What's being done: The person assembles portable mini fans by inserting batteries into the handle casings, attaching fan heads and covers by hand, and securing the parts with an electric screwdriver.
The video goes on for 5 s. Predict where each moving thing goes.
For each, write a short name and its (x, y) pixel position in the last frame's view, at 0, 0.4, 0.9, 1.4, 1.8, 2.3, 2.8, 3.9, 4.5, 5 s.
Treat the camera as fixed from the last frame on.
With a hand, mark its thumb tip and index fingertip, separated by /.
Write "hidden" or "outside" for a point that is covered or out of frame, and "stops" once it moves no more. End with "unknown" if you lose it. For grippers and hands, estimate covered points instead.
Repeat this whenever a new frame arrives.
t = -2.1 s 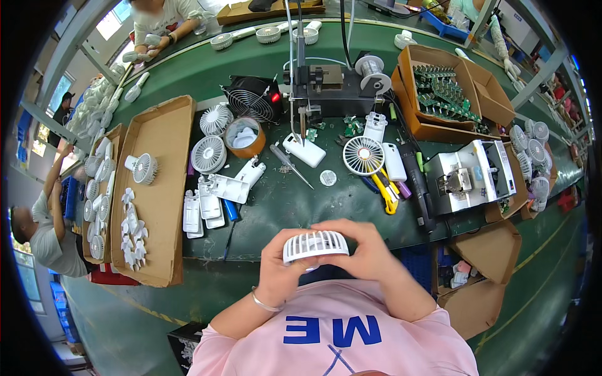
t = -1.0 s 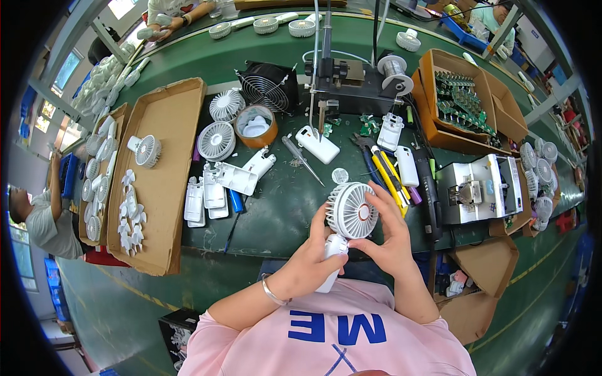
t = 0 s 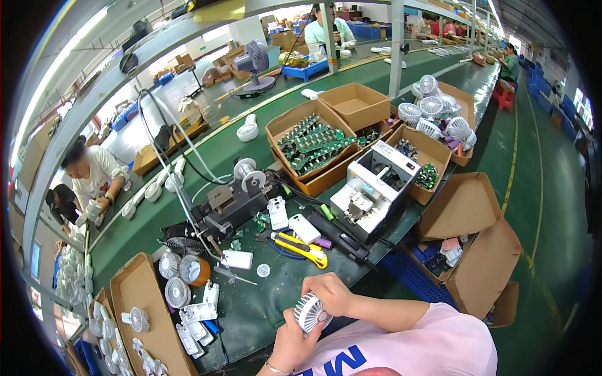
white handheld mini fan: (309, 317) (290, 318) (283, 300) (300, 305) (309, 305) (316, 312) (126, 350) (142, 223) stops
round fan grille with orange ring: (313, 312) (304, 305) (310, 283) (316, 287) (314, 286) (311, 288) (109, 322) hidden hidden hidden
left hand: (323, 326)/(298, 314) (308, 316)/(290, 302) (311, 312)/(306, 307) (318, 320)/(312, 311) (319, 323)/(313, 312) (314, 326)/(311, 311) (148, 332)/(142, 322) (151, 299)/(144, 292) (149, 302)/(138, 295) (139, 324)/(130, 320)
right hand: (307, 280)/(306, 295) (310, 274)/(302, 290) (324, 252)/(304, 267) (318, 274)/(309, 269) (316, 275)/(306, 268) (311, 300)/(303, 267) (315, 291)/(311, 287) (306, 294)/(307, 293) (307, 291)/(308, 290) (312, 279)/(314, 281)

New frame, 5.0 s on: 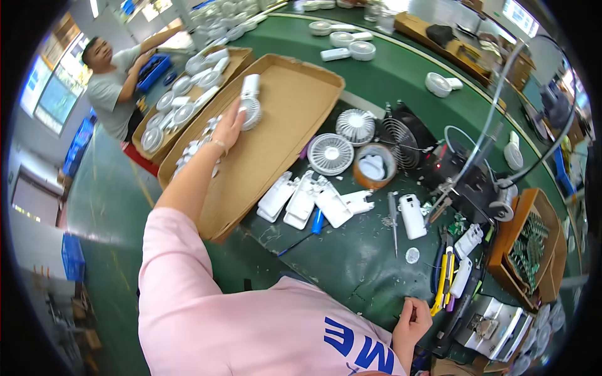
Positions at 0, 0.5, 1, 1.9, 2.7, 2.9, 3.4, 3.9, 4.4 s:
white handheld mini fan: (249, 105) (259, 119) (272, 111) (346, 200) (361, 231) (358, 227) (353, 212) (331, 186) (341, 195)
white handle cover: hidden hidden hidden (341, 243) (348, 276) (351, 274) (353, 257) (335, 221) (341, 233)
left hand: (242, 112)/(238, 99) (233, 125)/(245, 108) (249, 128)/(284, 133) (349, 237)/(351, 217) (357, 270)/(362, 253) (356, 265)/(365, 248) (356, 251)/(360, 231) (346, 223)/(338, 189) (326, 220)/(347, 207)
right hand: (410, 302)/(408, 303) (409, 302)/(407, 302) (409, 304)/(407, 307) (406, 303)/(405, 303) (406, 305)/(406, 304) (405, 306)/(405, 305) (404, 309)/(405, 307) (390, 307)/(394, 305) (389, 304)/(394, 303)

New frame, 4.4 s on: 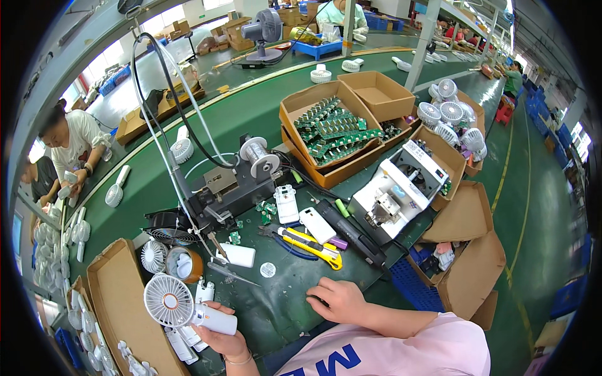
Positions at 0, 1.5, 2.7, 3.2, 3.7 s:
white handheld mini fan: (183, 306) (179, 304) (169, 268) (162, 266) (175, 279)
white handle cover: (216, 320) (213, 315) hidden hidden (208, 306)
left hand: (197, 327)/(200, 304) (194, 321)/(192, 296) (169, 294)/(176, 269) (165, 289)/(175, 270) (187, 307)/(199, 259)
right hand: (312, 300)/(314, 295) (468, 197)/(459, 208) (339, 375)/(311, 362) (338, 365)/(322, 359) (400, 240)/(370, 249)

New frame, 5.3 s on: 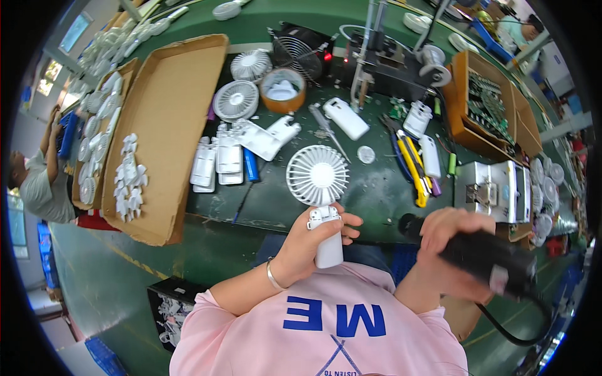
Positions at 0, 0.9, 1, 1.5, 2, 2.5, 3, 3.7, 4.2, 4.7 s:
white handheld mini fan: (320, 196) (356, 210) (356, 211) (357, 209) (343, 204) (350, 208) (335, 197) (330, 196) (334, 193) (361, 210)
black electric screwdriver: (470, 252) (437, 268) (436, 268) (444, 263) (446, 266) (451, 267) (466, 197) (449, 192) stops
white handle cover: hidden hidden hidden hidden hidden hidden hidden (351, 222) (356, 216) (398, 170)
left hand: (338, 223)/(343, 211) (366, 241)/(367, 230) (365, 241)/(367, 230) (364, 236)/(365, 226) (366, 238)/(367, 225) (365, 243)/(369, 228) (328, 213)/(357, 207) (337, 207)/(342, 193) (344, 204)/(342, 189) (361, 222)/(374, 218)
right hand: (489, 308)/(467, 223) (411, 281)/(447, 265) (416, 282)/(448, 267) (441, 282)/(455, 261) (475, 297)/(469, 258) (421, 263)/(460, 259) (462, 192)/(476, 181) (340, 228)/(355, 202) (346, 223)/(365, 194) (374, 197)/(379, 169)

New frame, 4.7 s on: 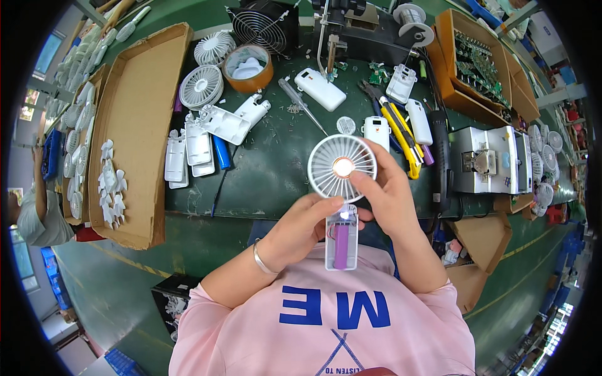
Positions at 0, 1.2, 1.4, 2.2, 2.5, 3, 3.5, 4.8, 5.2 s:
white handheld mini fan: (342, 191) (306, 168) (280, 162) (288, 165) (303, 169) (300, 167) (283, 165) (314, 170) (316, 174)
white handle cover: (376, 133) (376, 133) (376, 133) (376, 133) (376, 133) (376, 133) (375, 145) (326, 222) (326, 221)
purple cylindrical battery: (341, 246) (346, 195) (327, 196) (309, 214) (316, 224) (330, 214) (318, 210) hidden hidden
left hand: (342, 204)/(358, 198) (310, 187)/(326, 179) (301, 186)/(307, 169) (295, 178)/(312, 175) (308, 186)/(324, 181) (316, 192)/(325, 176) (306, 185)/(307, 164) (325, 202)/(329, 175) (334, 207)/(336, 176)
right hand: (355, 176)/(359, 143) (346, 207)/(352, 192) (334, 219)/(333, 200) (321, 239)/(317, 227) (337, 234)/(326, 224) (324, 225)/(329, 219) (368, 161)/(380, 140) (341, 225)/(327, 219) (446, 195)/(420, 182)

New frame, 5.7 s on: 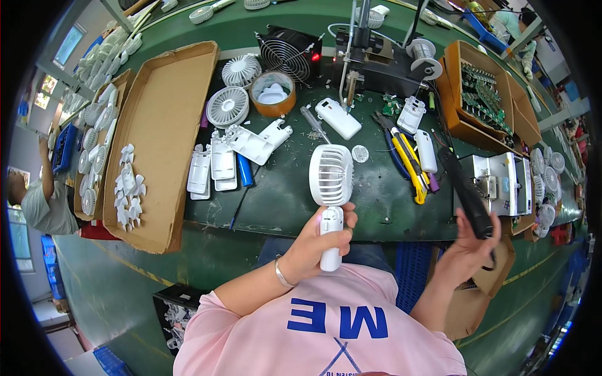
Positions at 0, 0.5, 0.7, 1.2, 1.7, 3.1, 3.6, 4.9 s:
white handheld mini fan: (331, 197) (329, 199) (325, 204) (334, 206) (335, 205) (343, 201) (344, 201) (157, 26)
black electric screwdriver: (467, 193) (474, 210) (476, 230) (454, 263) (429, 275) (410, 295) (403, 265) (463, 240)
left hand: (343, 236)/(353, 209) (341, 238)/(358, 200) (356, 233)/(359, 213) (361, 232)/(363, 217) (363, 235)/(364, 222) (365, 228)/(365, 220) (361, 229)/(363, 217) (264, 264)/(281, 264)
right hand: (498, 240)/(492, 213) (516, 208)/(448, 182) (503, 259)/(460, 212) (409, 287)/(438, 273) (404, 306)/(414, 287) (413, 297)/(419, 277) (394, 259)/(432, 250) (477, 251)/(443, 196)

